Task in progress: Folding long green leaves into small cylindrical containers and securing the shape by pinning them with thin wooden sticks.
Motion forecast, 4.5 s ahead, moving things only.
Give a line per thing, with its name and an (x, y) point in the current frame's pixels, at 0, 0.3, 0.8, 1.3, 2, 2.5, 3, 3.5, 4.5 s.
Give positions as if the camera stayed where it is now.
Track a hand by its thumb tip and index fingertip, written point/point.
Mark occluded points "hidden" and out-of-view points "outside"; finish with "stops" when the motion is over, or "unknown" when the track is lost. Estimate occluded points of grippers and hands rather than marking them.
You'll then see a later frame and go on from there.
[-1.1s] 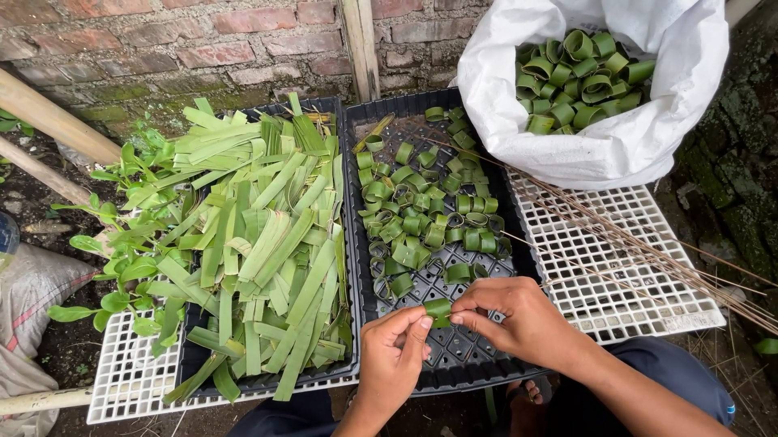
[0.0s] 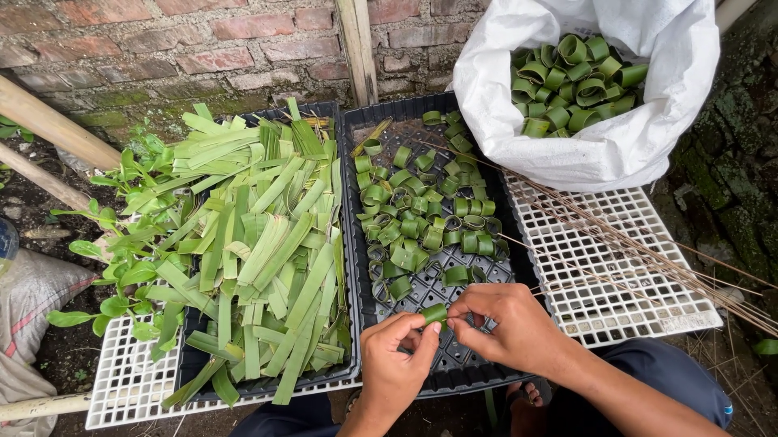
rolled green leaf cylinder: (434, 316) (433, 317) (430, 313) (431, 320) (424, 309) (419, 307) (419, 310) (419, 310) (404, 300)
short thin wooden stick: hidden hidden hidden (445, 326) (442, 314) (440, 311) (442, 314) (443, 317) (436, 309)
left hand: (436, 325)/(437, 324) (438, 326)/(437, 335) (431, 324)/(437, 316) (434, 332)/(441, 330) (425, 316)/(429, 307) (421, 312)/(425, 316) (422, 316)/(427, 319) (420, 316)/(425, 329) (407, 309)/(412, 300)
right hand: (451, 321)/(449, 319) (450, 322)/(451, 322) (442, 320)/(442, 316) (449, 325)/(445, 323) (453, 315)/(456, 320) (452, 315)/(448, 307) (456, 315)/(464, 317) (459, 316)/(471, 318) (458, 314)/(463, 311)

